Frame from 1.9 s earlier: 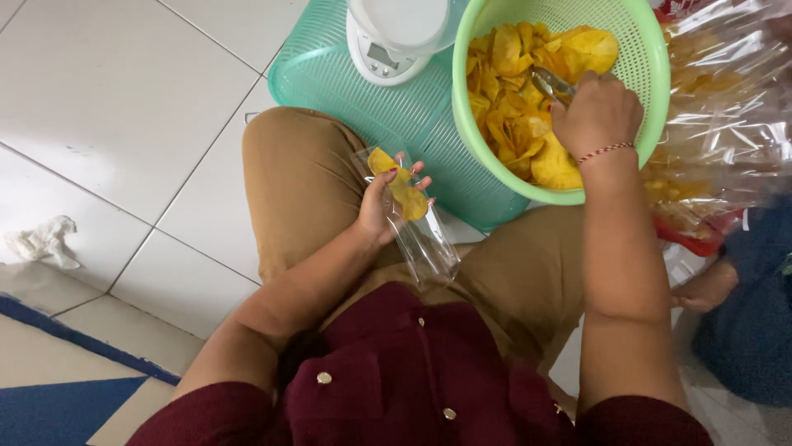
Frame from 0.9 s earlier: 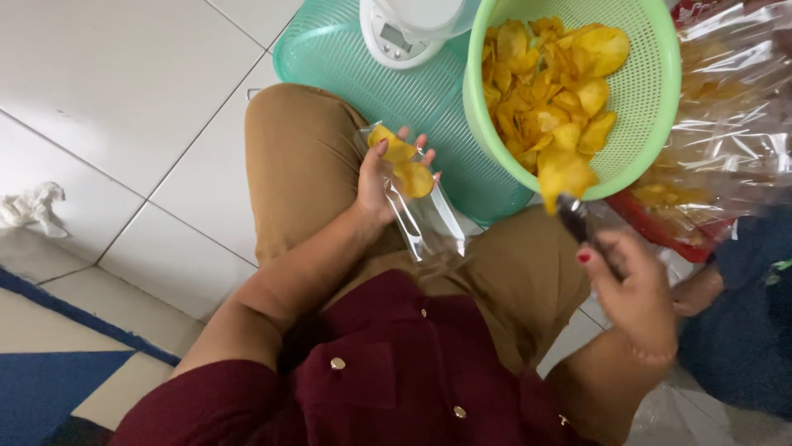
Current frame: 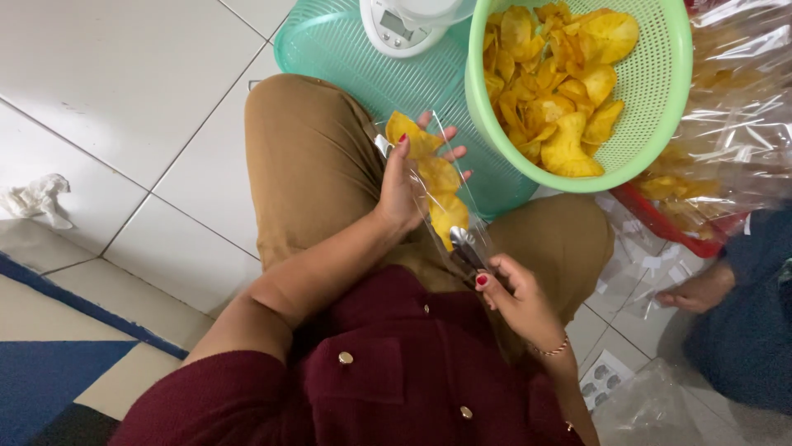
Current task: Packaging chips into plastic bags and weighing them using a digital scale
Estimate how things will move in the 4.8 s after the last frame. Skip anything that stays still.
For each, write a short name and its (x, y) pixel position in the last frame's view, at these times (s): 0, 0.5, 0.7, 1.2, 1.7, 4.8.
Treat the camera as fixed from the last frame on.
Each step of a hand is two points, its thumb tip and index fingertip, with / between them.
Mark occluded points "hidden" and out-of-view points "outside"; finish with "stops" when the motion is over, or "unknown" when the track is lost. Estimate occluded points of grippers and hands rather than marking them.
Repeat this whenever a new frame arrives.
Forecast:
metal tongs: (471, 258) (467, 237) (466, 239) (466, 238) (463, 232) (473, 232)
clear plastic bag with chips: (432, 186) (440, 160) (429, 153) (427, 151) (443, 150) hidden
large yellow chip: (448, 217) (452, 203) (446, 189) (446, 188) (452, 181) hidden
left hand: (405, 136)/(429, 115) (452, 174)/(468, 152) (439, 160)/(460, 139) (441, 161)/(457, 141) (460, 175)/(468, 151) unknown
right hand: (483, 276)/(480, 273) (476, 259)/(471, 255) (476, 262)/(472, 257) (480, 263)/(471, 257) (472, 255)/(465, 252) (484, 262)/(472, 232)

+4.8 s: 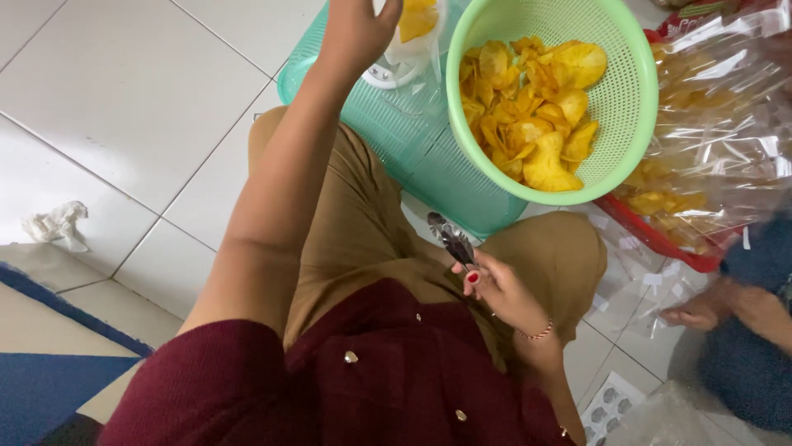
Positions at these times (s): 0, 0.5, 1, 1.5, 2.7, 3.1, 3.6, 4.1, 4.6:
metal tongs: (457, 244) (450, 243) (453, 243) (450, 245) (560, 60) (540, 63) (551, 58) (573, 77) (557, 83)
right hand: (467, 272)/(457, 245) (464, 271)/(454, 244) (467, 272)/(456, 244) (464, 273)/(451, 270) (551, 82)/(585, 68) (534, 80)/(573, 61) (554, 71)/(561, 63) (575, 96)/(587, 73) (556, 102)/(569, 106)

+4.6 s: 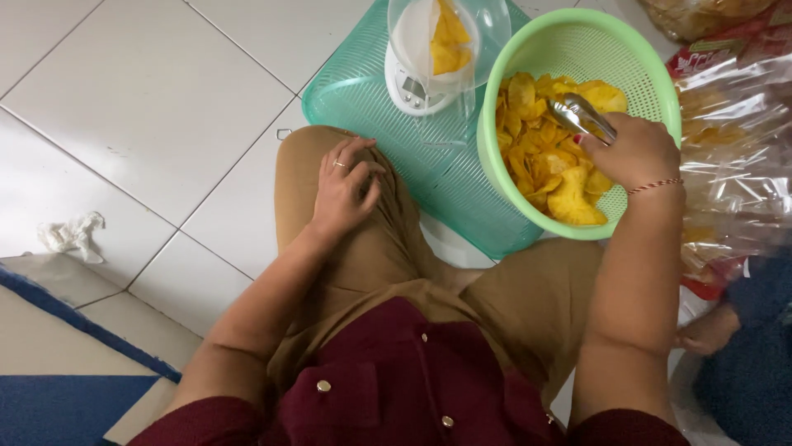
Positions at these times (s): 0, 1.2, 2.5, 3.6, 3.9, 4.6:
metal tongs: (587, 120) (576, 141) (560, 148) (469, 230) (458, 215) (458, 183)
small yellow chip: hidden hidden (525, 115) (450, 170) (446, 138) (448, 98)
left hand: (375, 176)/(380, 174) (373, 179)/(377, 176) (373, 179)/(378, 176) (375, 181)/(377, 176) (394, 163)/(394, 142) (419, 138)/(417, 142)
right hand: (585, 138)/(596, 142) (593, 165)/(585, 151) (566, 162)/(565, 149) (474, 238)/(461, 234) (460, 204)/(448, 209) (482, 151)/(431, 169)

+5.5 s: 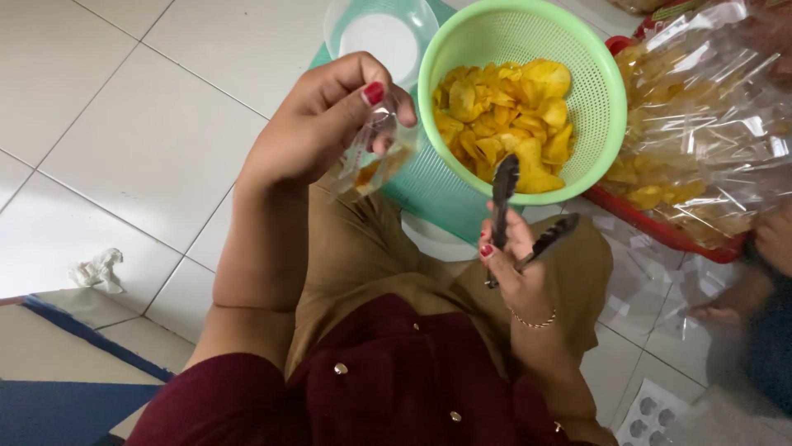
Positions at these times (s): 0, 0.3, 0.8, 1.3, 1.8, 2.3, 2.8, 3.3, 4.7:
metal tongs: (520, 229) (528, 242) (752, 310) (759, 317) (760, 247) (775, 270) (633, 315) (641, 317) (688, 304)
clear plastic bag with chips: (371, 155) (462, 226) (737, 243) (773, 283) (740, 217) (711, 223) stops
left hand: (381, 91)/(385, 108) (491, 171)/(498, 185) (399, 180)/(412, 186) (379, 180)/(384, 189) (385, 176)/(390, 186) (386, 176)/(393, 184) (391, 184)/(396, 194) (385, 199)/(394, 199) (485, 300)/(509, 273)
right hand: (484, 248)/(489, 207) (487, 257)/(514, 214) (733, 264)/(791, 260) (770, 296)/(780, 302) (731, 225)/(740, 227) (738, 257)/(773, 266) (601, 320)/(621, 334) (625, 331)/(631, 334) (617, 307)/(624, 289)

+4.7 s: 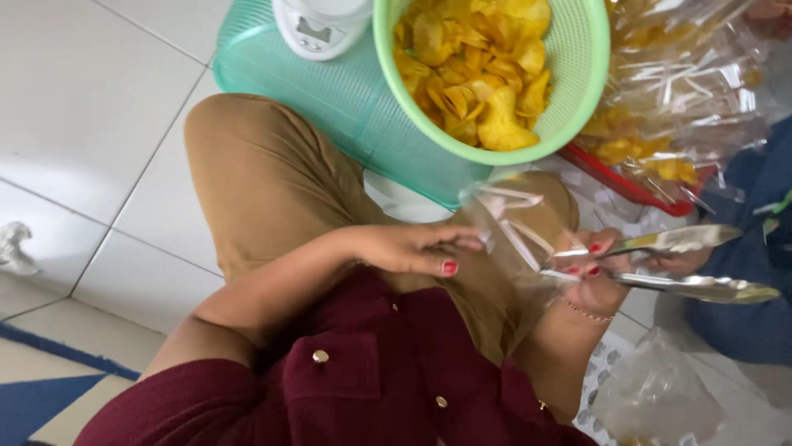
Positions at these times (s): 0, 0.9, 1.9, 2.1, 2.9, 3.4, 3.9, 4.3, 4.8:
metal tongs: (662, 263) (536, 226) (455, 275) (441, 251) (452, 243) (466, 245) (501, 217) (422, 257) (397, 288)
empty clear plastic bag: (520, 242) (407, 178) (419, 225) (407, 224) (418, 226) (410, 212) (409, 153) (368, 170) (348, 175)
left hand: (456, 270)/(482, 235) (411, 188)/(403, 190) (424, 230)/(409, 221) (425, 232)/(408, 222) (425, 245)/(407, 225) (415, 238)/(397, 214) (417, 208)/(403, 191) (392, 189)/(380, 153) (351, 164)/(367, 139)
right hand: (591, 266)/(599, 248) (488, 220)/(497, 209) (436, 231)/(451, 225) (430, 233)/(443, 219) (441, 232)/(439, 220) (441, 237)/(446, 224) (464, 218)/(467, 221) (406, 240)/(409, 235) (378, 252)/(390, 253)

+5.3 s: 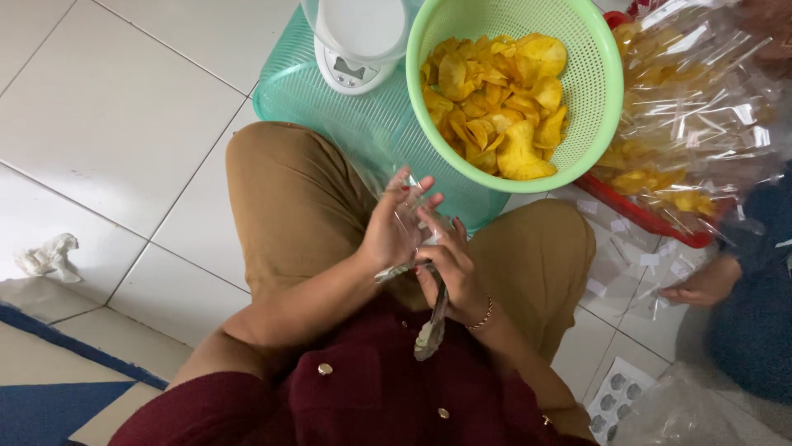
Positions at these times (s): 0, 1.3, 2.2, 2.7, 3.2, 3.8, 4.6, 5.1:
metal tongs: (424, 297) (420, 301) (425, 304) (424, 300) (423, 299) (446, 298) (512, 102) (502, 104)
empty clear plastic bag: (394, 198) (388, 197) (384, 182) (385, 183) (373, 183) (368, 185) (311, 184) (305, 184)
left hand: (406, 191)/(407, 170) (397, 190)/(394, 164) (385, 179)/(379, 152) (385, 181)/(377, 155) (374, 177)/(366, 152) (355, 167)/(350, 144) (288, 163)/(286, 140) (282, 165)/(282, 145)
right hand: (413, 263)/(420, 263) (410, 260)/(413, 263) (413, 257)/(420, 264) (410, 255)/(416, 261) (413, 255)/(418, 260) (432, 249)/(428, 252) (516, 114)/(538, 126) (506, 113)/(525, 123)

